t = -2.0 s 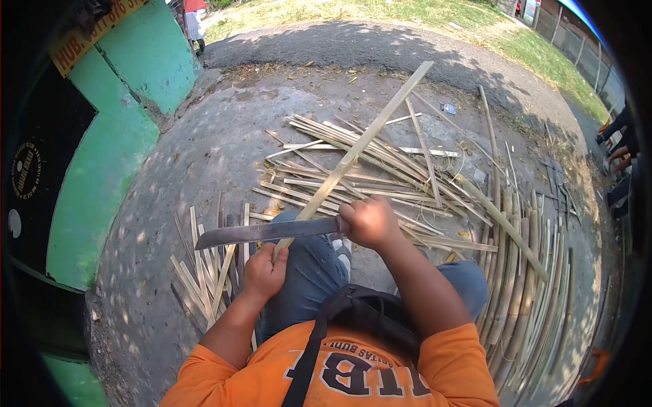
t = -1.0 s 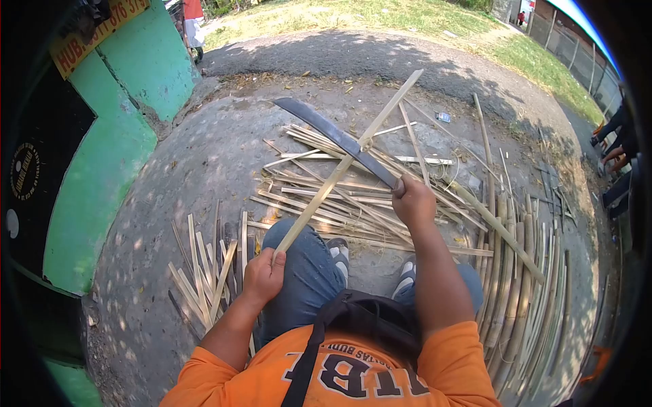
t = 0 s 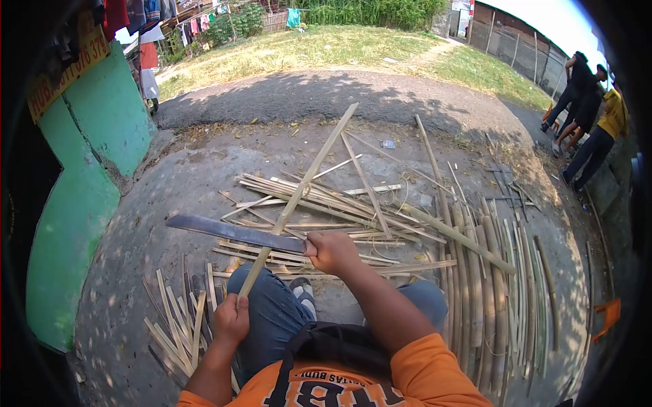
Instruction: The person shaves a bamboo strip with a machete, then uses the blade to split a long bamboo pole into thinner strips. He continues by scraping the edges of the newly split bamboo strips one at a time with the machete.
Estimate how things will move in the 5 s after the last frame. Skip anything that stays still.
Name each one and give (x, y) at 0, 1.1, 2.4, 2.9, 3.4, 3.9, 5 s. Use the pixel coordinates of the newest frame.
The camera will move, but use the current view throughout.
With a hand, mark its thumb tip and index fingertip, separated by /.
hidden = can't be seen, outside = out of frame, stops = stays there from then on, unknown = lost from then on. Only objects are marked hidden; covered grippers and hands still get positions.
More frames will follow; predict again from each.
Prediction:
long steel machete: (248, 235) (287, 181) (256, 244) (265, 204) (263, 166) (306, 143) (250, 253)
long flat bamboo strip: (294, 199) (288, 201) (293, 195) (312, 209) (290, 216) (304, 214) (292, 202)
left hand: (244, 296)/(241, 305) (241, 295)/(240, 304) (240, 300)/(238, 308) (248, 307)/(240, 311) (248, 318)/(239, 323) (266, 324)/(235, 299) (267, 280)/(257, 283)
right hand: (310, 247)/(314, 245) (329, 224)/(335, 224) (314, 235)/(321, 235) (334, 221)/(339, 221) (284, 242)/(293, 236) (288, 243)/(286, 233) (314, 260)/(320, 252)

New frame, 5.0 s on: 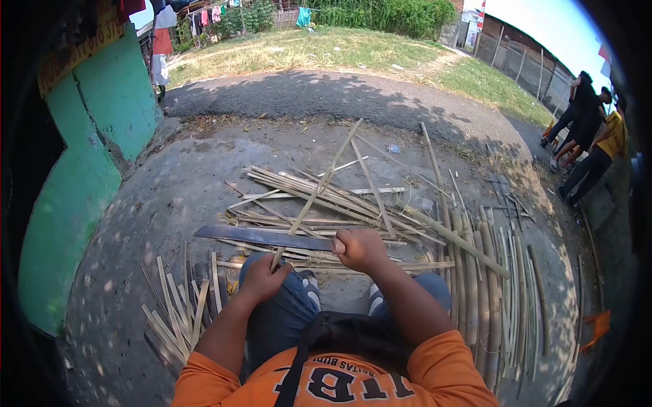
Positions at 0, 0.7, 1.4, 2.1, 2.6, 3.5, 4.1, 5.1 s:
long steel machete: (273, 238) (284, 248) (292, 215) (319, 178) (283, 253) (333, 176) (290, 217) (329, 172)
long flat bamboo strip: (317, 191) (332, 203) (322, 201) (320, 199) (330, 200) (328, 203) (320, 199) (326, 200)
right hand: (335, 248)/(341, 240) (344, 242)/(350, 241) (353, 226)/(358, 227) (362, 220)/(365, 219) (338, 249)/(339, 245) (374, 212)/(378, 216) (348, 227)/(353, 228) (367, 214)/(371, 218)

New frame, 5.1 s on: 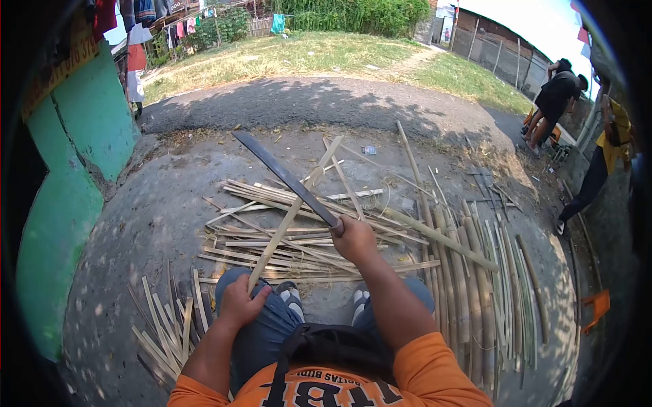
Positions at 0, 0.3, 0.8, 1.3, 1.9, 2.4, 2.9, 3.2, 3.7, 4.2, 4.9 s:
long steel machete: (292, 183) (247, 274) (272, 204) (309, 175) (317, 168) (254, 251) (283, 186) (270, 218) (259, 228) (344, 149) (350, 146)
long flat bamboo strip: (291, 213) (297, 224) (286, 215) (295, 219) (297, 221) (297, 221) (302, 220) (295, 212) (296, 218) (304, 222) (304, 223)
right hand: (335, 224)/(340, 228) (307, 263)/(311, 259) (325, 234)/(330, 233) (352, 217)/(355, 219) (355, 213)/(360, 214) (316, 245)/(320, 243) (337, 225)/(342, 224) (339, 222)/(343, 224) (326, 234)/(331, 234) (364, 209)/(369, 208) (368, 207)/(373, 206)

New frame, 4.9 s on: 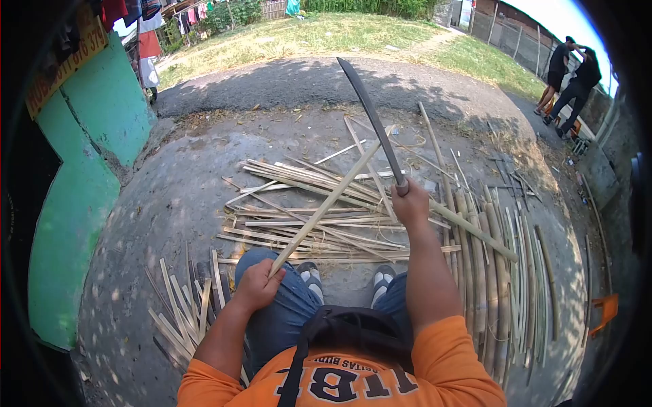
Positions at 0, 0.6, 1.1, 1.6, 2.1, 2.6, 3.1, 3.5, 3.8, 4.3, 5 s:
long steel machete: (377, 124) (394, 119) (281, 213) (277, 218) (268, 229) (273, 227) (262, 250) (271, 236) (253, 251) (265, 231) (255, 252)
long flat bamboo strip: (329, 201) (329, 204) (323, 202) (323, 199) (314, 201) (315, 202) (316, 207) (311, 203) (312, 203) stops
right hand: (394, 187)/(400, 186) (401, 182)/(405, 181) (351, 218)/(354, 216) (345, 231)/(348, 230) (333, 233)/(337, 231) (337, 230)/(342, 227) (326, 248)/(331, 244) (333, 235)/(338, 233) (317, 250)/(321, 248) (330, 241)/(334, 238) (319, 246)/(325, 245)

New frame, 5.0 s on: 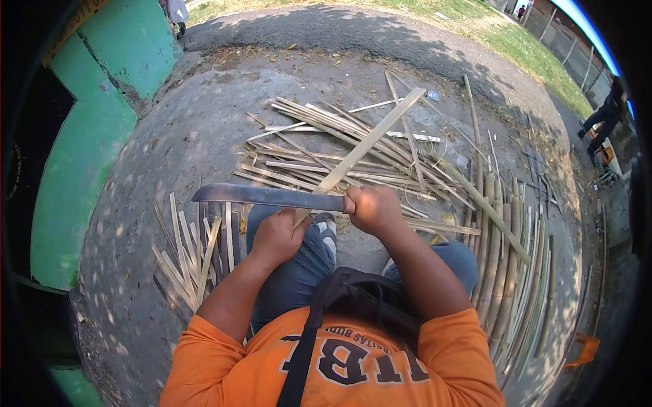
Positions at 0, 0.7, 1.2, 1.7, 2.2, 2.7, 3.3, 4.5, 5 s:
long steel machete: (277, 197) (304, 155) (280, 198) (316, 139) (362, 116) (334, 125) (308, 154) (355, 114) (352, 99)
long flat bamboo strip: (356, 155) (351, 153) (353, 154) (361, 155) (355, 152) (349, 151) (349, 153) (331, 170) (330, 160)
left hand: (308, 217)/(294, 218) (306, 219)/(295, 218) (308, 218)/(296, 218) (312, 220)/(299, 219) (309, 217)/(297, 217) (306, 221)/(295, 220) (296, 226)/(283, 226) (285, 242)/(271, 243) (281, 242)/(266, 242)
right hand: (350, 201)/(357, 202) (373, 180)/(377, 180) (353, 201)/(358, 200) (378, 178)/(382, 180) (406, 165)/(408, 165) (394, 165)/(398, 168) (379, 177)/(384, 179) (406, 164)/(408, 164) (378, 183)/(385, 181)

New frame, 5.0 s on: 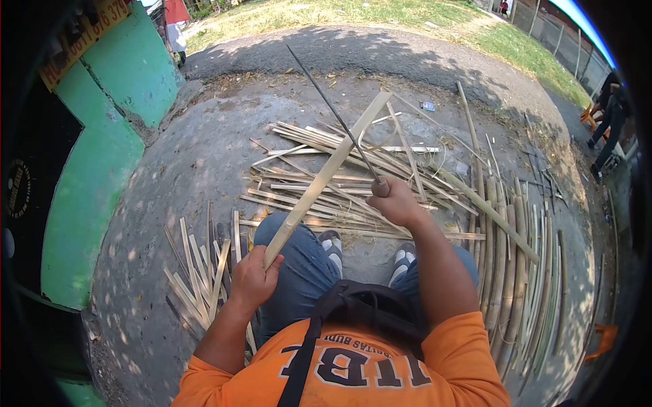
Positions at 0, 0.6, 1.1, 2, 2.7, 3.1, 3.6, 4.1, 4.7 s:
long steel machete: (339, 120) (349, 135) (299, 194) (358, 133) (361, 140) (280, 208) (348, 132) (367, 128) (304, 189)
long flat bamboo strip: (323, 178) (323, 194) (325, 195) (319, 204) (320, 205) (312, 178) (324, 202) (322, 209) (318, 190)
left hand: (282, 256)/(268, 257) (281, 263)/(268, 264) (282, 265)/(269, 267) (274, 272)/(262, 274) (276, 282)/(266, 278) (282, 266)/(273, 265) (281, 279)/(271, 273) (279, 287)/(269, 284) (283, 278)/(277, 279)
right hand: (370, 196)/(376, 194) (397, 176)/(399, 175) (369, 198)/(374, 198) (400, 178)/(400, 178) (402, 183)/(402, 181) (354, 209)/(357, 204) (388, 180)/(392, 183) (404, 178)/(406, 177) (374, 192)/(378, 191)

